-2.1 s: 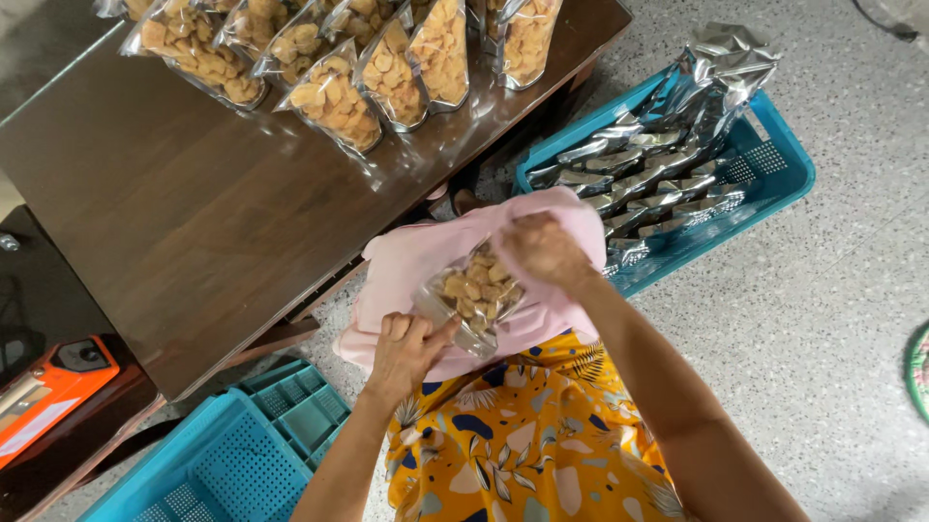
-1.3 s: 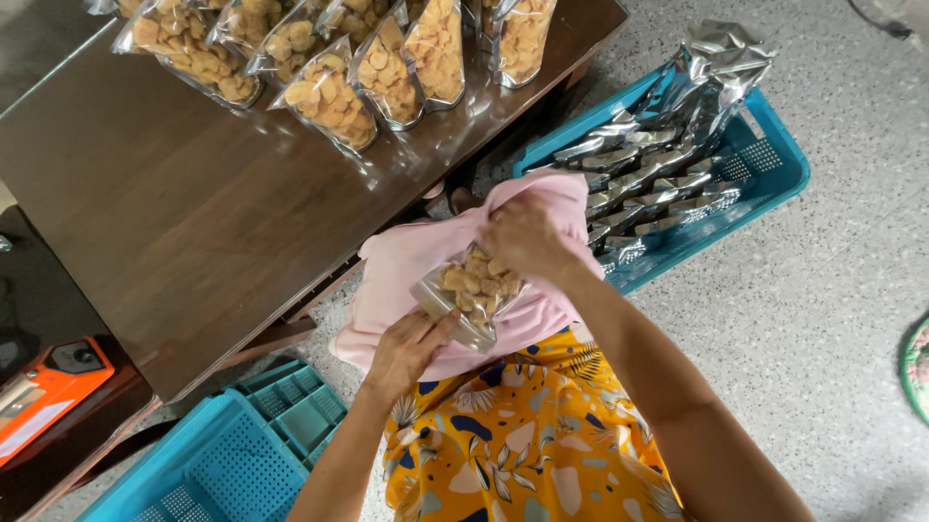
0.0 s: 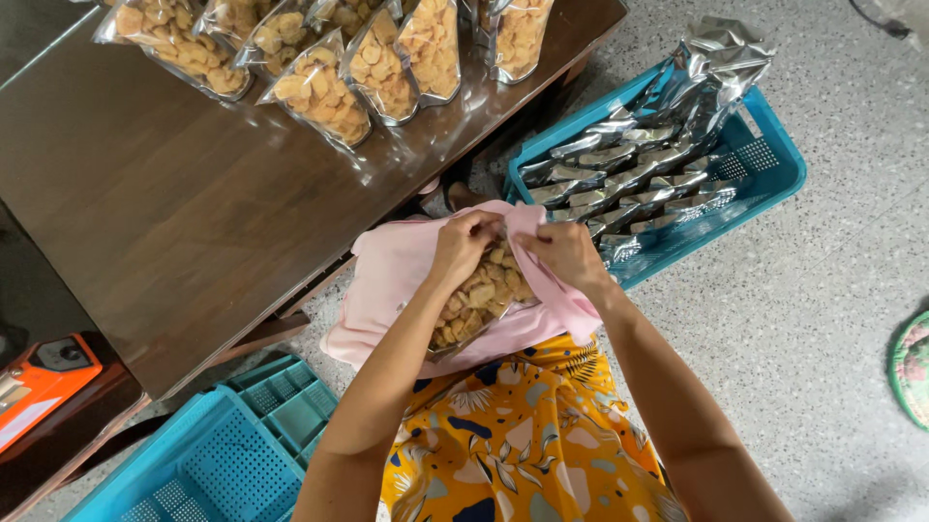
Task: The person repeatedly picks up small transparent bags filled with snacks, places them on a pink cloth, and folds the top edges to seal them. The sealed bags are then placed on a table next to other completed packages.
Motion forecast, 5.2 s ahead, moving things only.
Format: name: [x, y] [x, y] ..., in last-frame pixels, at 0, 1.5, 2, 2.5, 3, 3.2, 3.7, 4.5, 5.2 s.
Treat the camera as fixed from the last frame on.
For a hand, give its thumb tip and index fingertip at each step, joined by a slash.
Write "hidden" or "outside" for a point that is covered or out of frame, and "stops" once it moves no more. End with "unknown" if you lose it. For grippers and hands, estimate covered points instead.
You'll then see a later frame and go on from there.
pink cloth: [450, 290] [513, 294] [474, 295] [461, 294] [460, 294] [461, 293] [457, 292] [457, 293] [472, 293]
left hand: [493, 224]/[494, 217] [517, 217]/[496, 216] [526, 231]/[501, 210] [514, 225]/[503, 204] [498, 220]/[501, 212] [500, 219]/[501, 216] [505, 216]/[503, 218] [502, 217]/[497, 221] [511, 224]/[507, 224]
right hand: [521, 241]/[535, 248] [714, 330]/[679, 279] [563, 263]/[571, 254] [526, 228]/[536, 220] [521, 226]/[526, 226] [521, 229]/[532, 224] [534, 256]/[538, 245] [532, 257]/[534, 252] [597, 273]/[602, 279]

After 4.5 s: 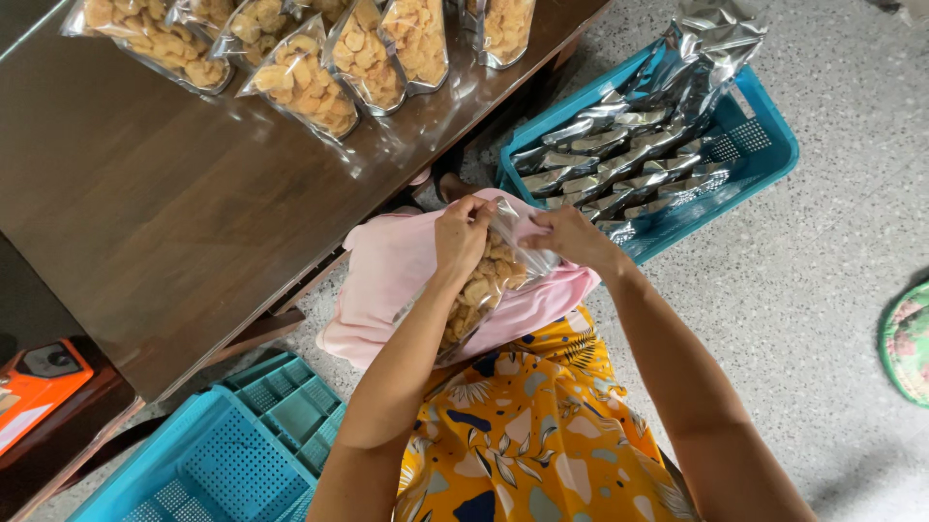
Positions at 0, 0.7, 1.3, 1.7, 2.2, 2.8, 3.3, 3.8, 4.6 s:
pink cloth: [450, 283] [466, 283] [470, 291] stops
clear foil-backed snack bag: [486, 276] [487, 278] [404, 310] [175, 177] [141, 59] [167, 40] stops
clear foil-backed snack bag: hidden hidden hidden hidden hidden [736, 40] [720, 76] [734, 108] [479, 216]
left hand: [494, 205]/[489, 209] [502, 211]/[499, 212] [366, 255]/[368, 234] [101, 177]/[106, 161] [88, 49]/[85, 37] [493, 150]/[496, 162] [535, 215]/[534, 198] [539, 208]/[539, 196] [464, 232]/[460, 219]
right hand: [525, 245]/[527, 240] [590, 259]/[595, 266] [444, 243]/[437, 231] [180, 129]/[177, 132] outside [745, 46]/[743, 41] [741, 79]/[742, 49] [733, 111]/[736, 114] [612, 109]/[607, 88]

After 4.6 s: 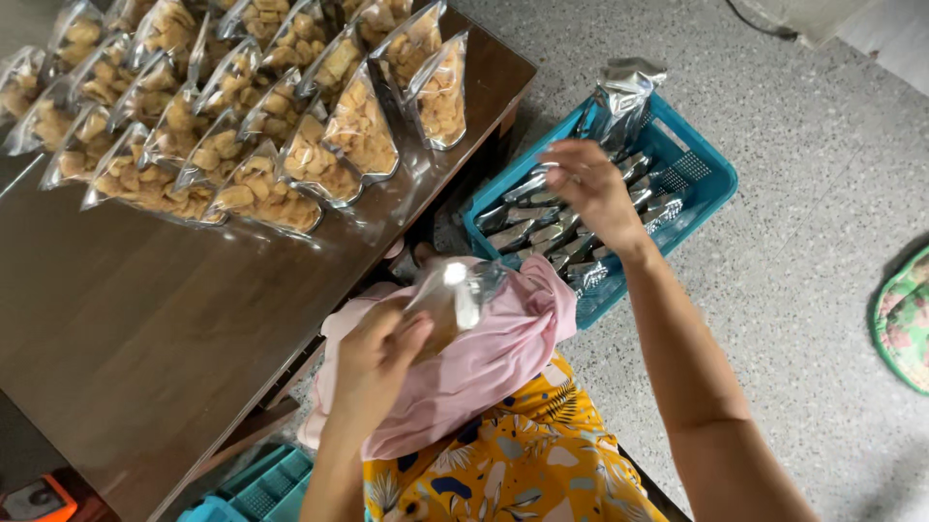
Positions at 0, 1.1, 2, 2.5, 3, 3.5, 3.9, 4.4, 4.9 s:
pink cloth: [457, 362] [512, 340] [476, 355] [467, 352] [448, 339] [462, 347] [449, 349] [520, 317] [424, 338]
clear foil-backed snack bag: [443, 307] [411, 314] [418, 305] [418, 321] [412, 351] [421, 328] [412, 342] [454, 314] [434, 352]
left hand: [431, 326]/[426, 313] [375, 355]/[374, 360] [366, 341]/[368, 337] [365, 354]/[370, 360] [386, 369]/[394, 364] [385, 359]/[392, 359] [379, 361]/[384, 360] [429, 381]/[434, 377] [409, 404]/[427, 383]
right hand: [545, 193]/[538, 175] [702, 265]/[641, 241] [614, 334]/[554, 315] [506, 338]/[513, 312] [438, 319]/[445, 297] [512, 358]/[519, 361] [456, 302]/[453, 287] [688, 270]/[649, 257] [431, 301]/[447, 295]

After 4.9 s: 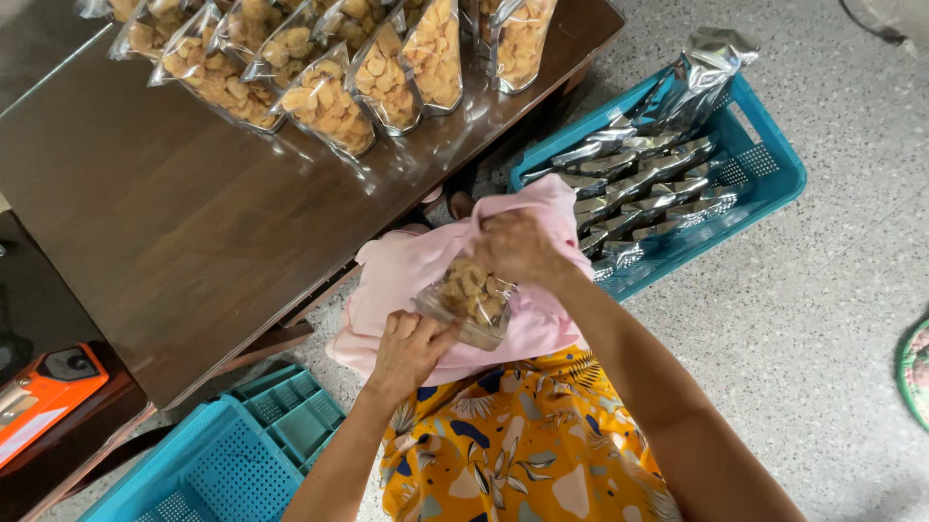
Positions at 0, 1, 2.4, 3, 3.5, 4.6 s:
pink cloth: [457, 283] [453, 289] [454, 293] [494, 294] [472, 293] [455, 293]
clear foil-backed snack bag: [472, 294] [504, 295] stops
left hand: [438, 339]/[460, 323] [447, 220]/[456, 219] [502, 236]/[501, 231] [531, 233]/[506, 222] [537, 240]/[515, 219] [515, 232]/[517, 227]
right hand: [476, 244]/[492, 242] [482, 267]/[485, 259] [513, 230]/[532, 236] [673, 266]/[649, 261] [572, 266]/[574, 253] [530, 233]/[522, 229]

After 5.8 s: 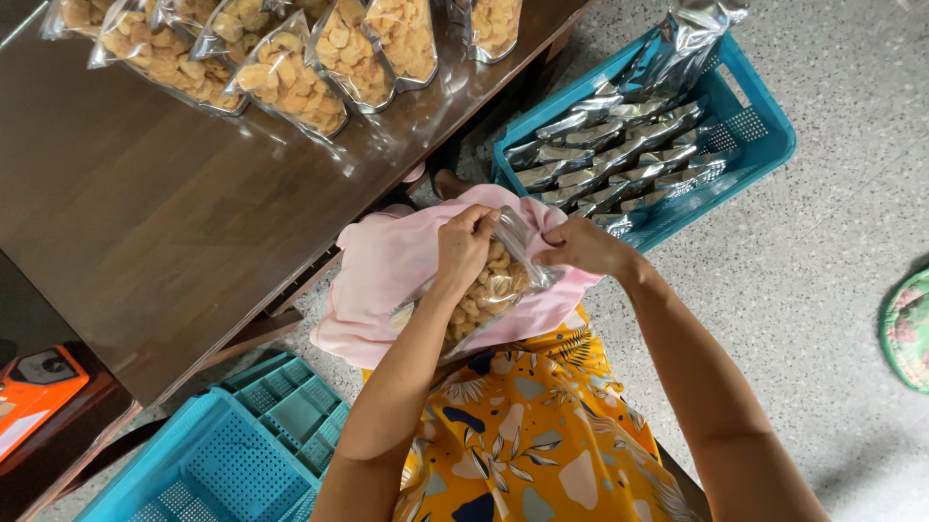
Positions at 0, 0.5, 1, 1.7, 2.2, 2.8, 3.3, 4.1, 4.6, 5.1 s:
clear foil-backed snack bag: [483, 283] [487, 289] [482, 289] [152, 181] [172, 91] [163, 80] stops
clear foil-backed snack bag: hidden hidden hidden hidden [695, 57] [695, 57] [696, 69] [661, 174] [668, 145] [557, 121]
left hand: [497, 214]/[497, 214] [503, 221]/[503, 220] [484, 218]/[485, 215] [98, 189]/[112, 171] [132, 110]/[122, 88] [558, 200]/[557, 194] [563, 212]/[557, 193] [526, 209]/[535, 220] [544, 212]/[545, 216] [598, 189]/[583, 138]
right hand: [539, 261]/[540, 258] [551, 274]/[550, 265] [554, 268]/[551, 255] [181, 123]/[173, 123] outside [723, 55]/[731, 24] [708, 61]/[703, 54] [671, 204]/[679, 203] [685, 175]/[685, 182] [590, 162]/[579, 176]

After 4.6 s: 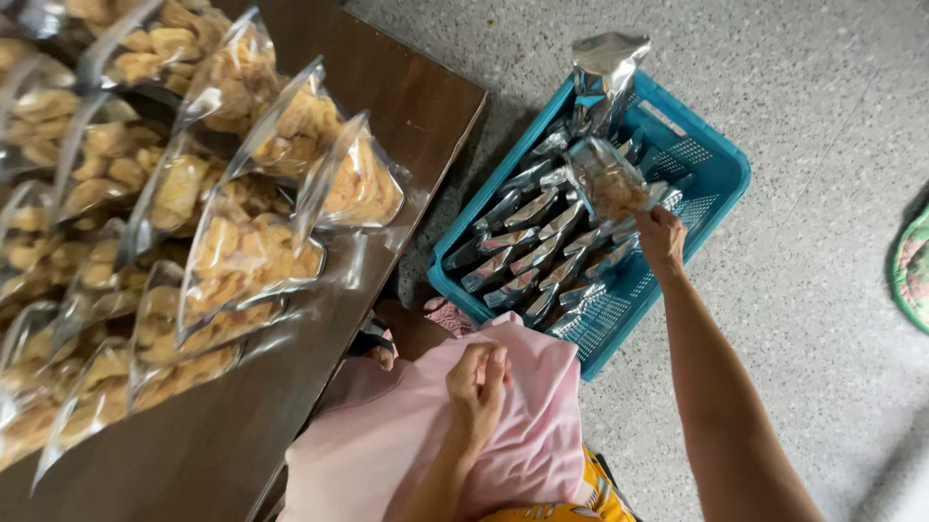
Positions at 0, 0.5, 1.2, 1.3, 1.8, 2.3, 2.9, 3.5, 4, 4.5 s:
pink cloth: [436, 432] [436, 432] [440, 453] [441, 448] [445, 433] [443, 441] [469, 518] [457, 473] outside [435, 518]
clear foil-backed snack bag: [613, 186] [471, 358] [375, 479] [381, 468] [376, 483] [375, 476] [387, 465] [393, 458] [388, 455] [383, 467]
left hand: [502, 351]/[505, 350] [549, 406]/[509, 367] outside outside outside outside outside [326, 520]/[321, 510] [328, 521]/[327, 512] [355, 514]/[357, 511]
right hand: [641, 210]/[643, 215] [529, 364]/[522, 369] [570, 289]/[558, 311] [563, 314]/[557, 332] [592, 331]/[588, 332] [589, 388]/[603, 387] [703, 334]/[609, 294] [653, 370]/[611, 362] [805, 382]/[710, 338] [540, 478]/[533, 452]

